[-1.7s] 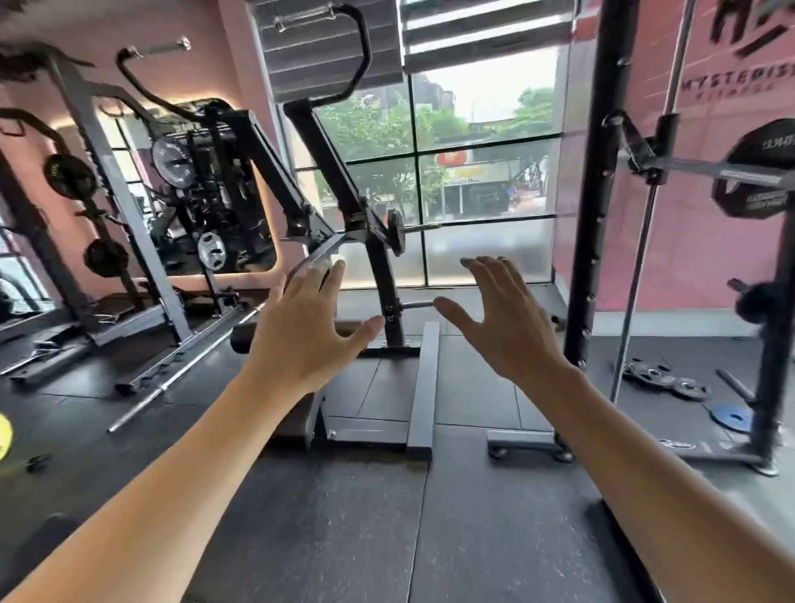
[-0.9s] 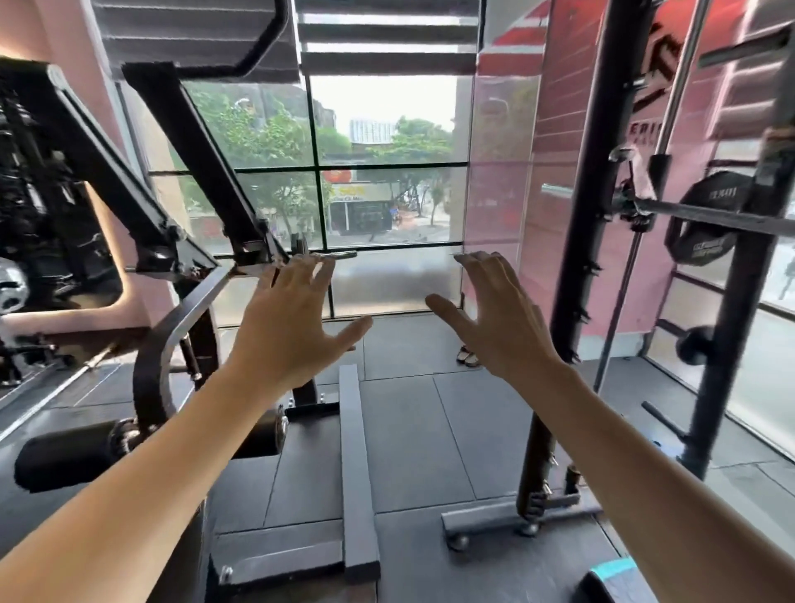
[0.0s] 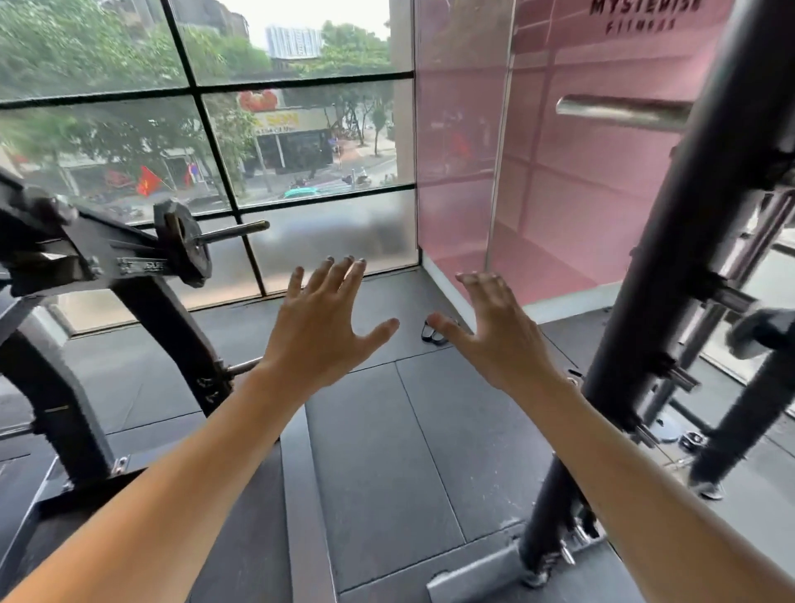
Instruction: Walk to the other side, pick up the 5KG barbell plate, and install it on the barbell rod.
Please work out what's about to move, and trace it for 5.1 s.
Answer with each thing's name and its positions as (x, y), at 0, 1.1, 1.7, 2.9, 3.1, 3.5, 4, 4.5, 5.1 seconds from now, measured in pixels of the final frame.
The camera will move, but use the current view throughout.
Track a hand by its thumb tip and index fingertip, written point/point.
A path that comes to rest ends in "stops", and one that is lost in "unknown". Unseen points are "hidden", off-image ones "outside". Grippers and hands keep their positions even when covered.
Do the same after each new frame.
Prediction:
black 5KG Hammer Strength plate: (569, 383) (569, 383) (569, 383) (569, 383) (569, 383) (568, 383) (568, 390) (583, 350) (635, 207)
left hand: (394, 313)/(361, 254) (434, 176)/(429, 158) (493, 171)/(495, 161) (597, 288)/(605, 285) (587, 326)/(594, 323) (571, 374)/(582, 368) (568, 382)/(588, 376) (585, 341)/(601, 334) (633, 202)/(648, 184)
right hand: (431, 309)/(457, 271) (450, 174)/(470, 165) (508, 173)/(531, 172) (612, 288)/(630, 300) (601, 329)/(617, 343) (575, 377)/(588, 396) (569, 385)/(590, 399) (586, 345)/(613, 354) (635, 207)/(669, 192)

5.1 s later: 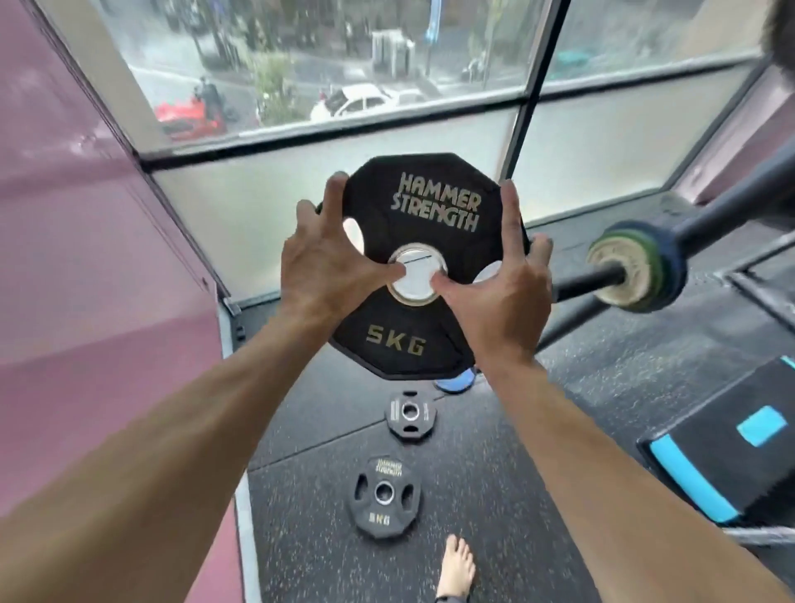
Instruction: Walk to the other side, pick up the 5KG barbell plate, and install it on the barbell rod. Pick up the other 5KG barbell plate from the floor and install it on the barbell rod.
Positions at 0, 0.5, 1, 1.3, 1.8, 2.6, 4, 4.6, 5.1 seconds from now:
black 5KG Hammer Strength plate: (416, 270) (562, 47) hidden hidden hidden hidden hidden hidden hidden

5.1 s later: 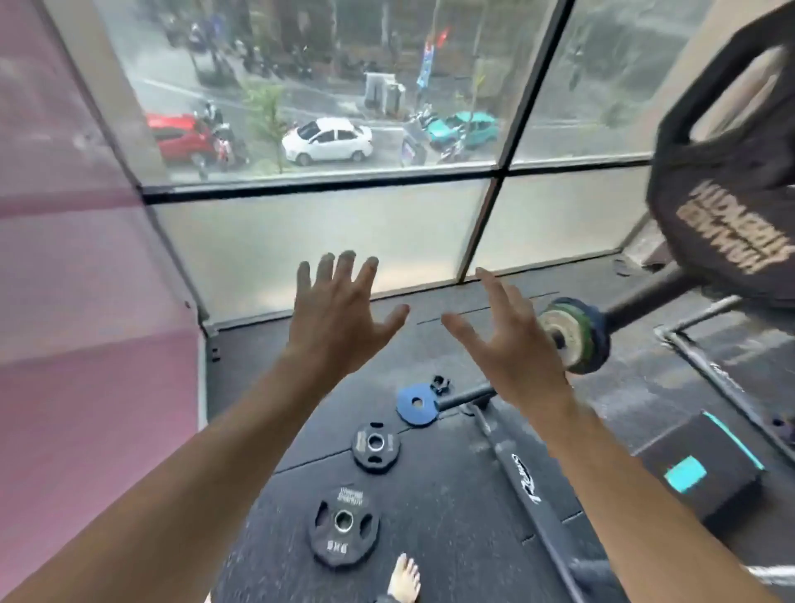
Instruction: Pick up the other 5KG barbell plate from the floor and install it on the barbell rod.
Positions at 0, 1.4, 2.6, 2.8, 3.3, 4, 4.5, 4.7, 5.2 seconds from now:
black 5KG Hammer Strength plate: (344, 522) (346, 518) (344, 493) (338, 471) (314, 352) hidden hidden hidden hidden
left hand: (400, 308)/(364, 268) (340, 515)/(318, 494) (340, 492)/(308, 477) (333, 467)/(295, 450) (303, 345)/(230, 307) unknown
right hand: (440, 314)/(472, 269) (349, 507)/(376, 483) (348, 488)/(371, 452) (341, 464)/(369, 423) (326, 343)/(375, 273) unknown

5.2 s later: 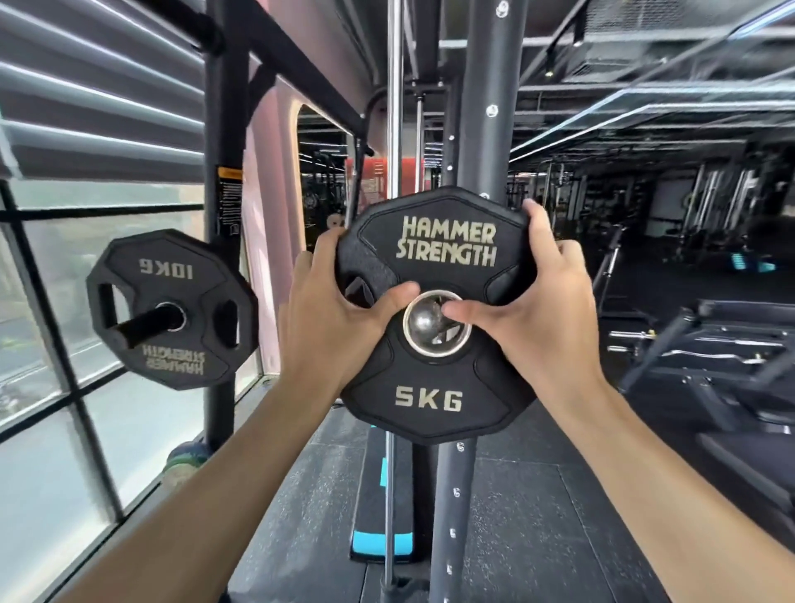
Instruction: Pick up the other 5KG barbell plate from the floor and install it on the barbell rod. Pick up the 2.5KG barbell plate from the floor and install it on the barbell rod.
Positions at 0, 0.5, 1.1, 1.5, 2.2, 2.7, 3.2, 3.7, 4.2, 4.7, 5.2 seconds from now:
black 5KG Hammer Strength plate: (436, 321) (422, 297) (423, 279) (424, 271) (423, 269) (430, 270) stops
left hand: (415, 284)/(355, 231) (400, 283)/(358, 240) (408, 309)/(391, 203) (410, 295)/(392, 204) (407, 285)/(396, 201) (355, 234)/(328, 199) (121, 375)/(65, 340) outside outside outside outside
right hand: (442, 311)/(528, 197) (450, 292)/(485, 210) (446, 305)/(440, 203) (443, 289)/(438, 203) (442, 276)/(439, 200) (374, 209)/(379, 184) (151, 367)/(173, 314) outside outside outside outside

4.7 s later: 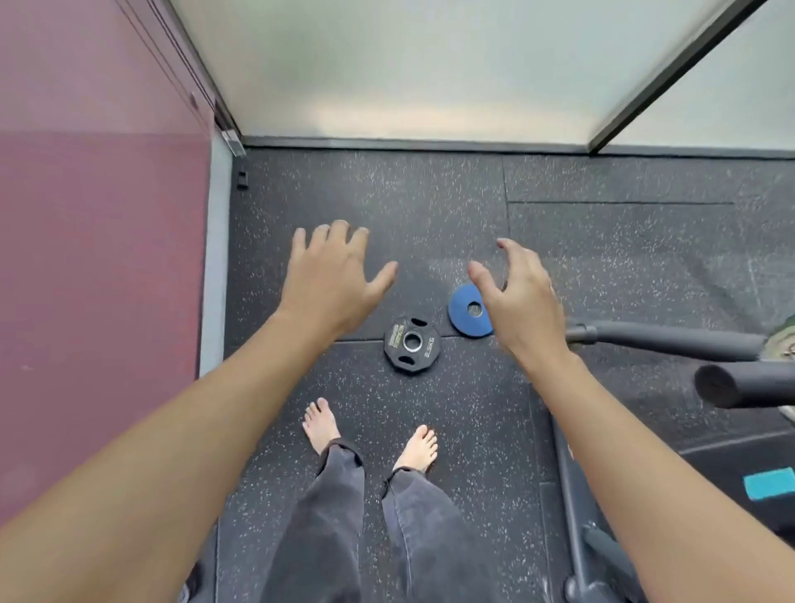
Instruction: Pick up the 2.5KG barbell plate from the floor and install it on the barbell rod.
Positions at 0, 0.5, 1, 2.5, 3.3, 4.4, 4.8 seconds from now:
small black 2.5KG Hammer Strength plate: (412, 342) (412, 342) (413, 338) (432, 130) hidden hidden hidden
left hand: (391, 258)/(358, 229) (395, 321)/(381, 308) (408, 338)/(397, 314) (442, 102)/outside unknown
right hand: (476, 257)/(503, 233) (428, 317)/(447, 308) (421, 336)/(445, 327) (440, 97)/(507, 1) unknown

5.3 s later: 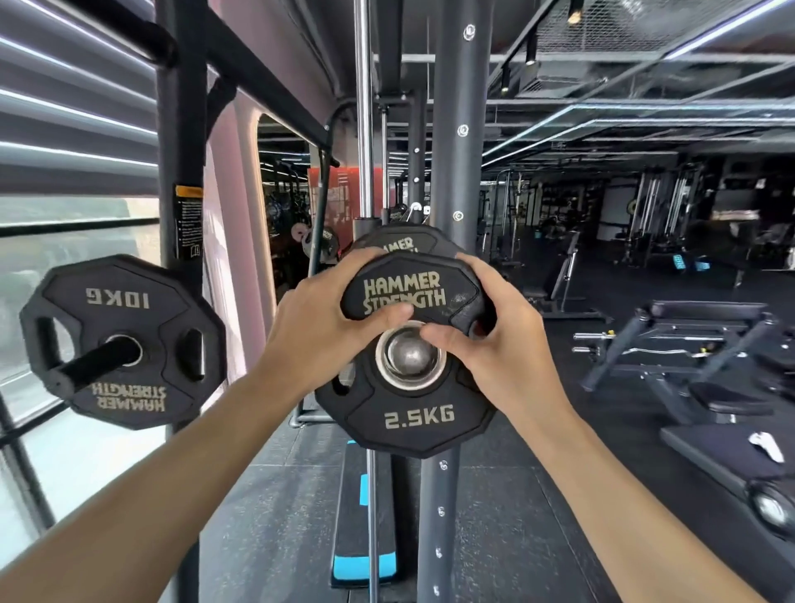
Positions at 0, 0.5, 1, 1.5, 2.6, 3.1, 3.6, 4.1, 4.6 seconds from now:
black 5KG Hammer Strength plate: (407, 246) (407, 246) (407, 246) (406, 237) (443, 240) (403, 258) stops
small black 2.5KG Hammer Strength plate: (410, 354) (407, 331) (405, 315) (405, 308) (404, 321) stops
left hand: (412, 307)/(389, 249) (407, 297)/(397, 251) (409, 284)/(396, 247) (410, 247)/(389, 222) (403, 203)/(400, 226) (388, 256)/(400, 236) unknown
right hand: (424, 331)/(454, 258) (432, 315)/(444, 261) (430, 294)/(436, 249) (396, 277)/(426, 215) (444, 248)/(448, 243) (425, 259)/(412, 229) unknown

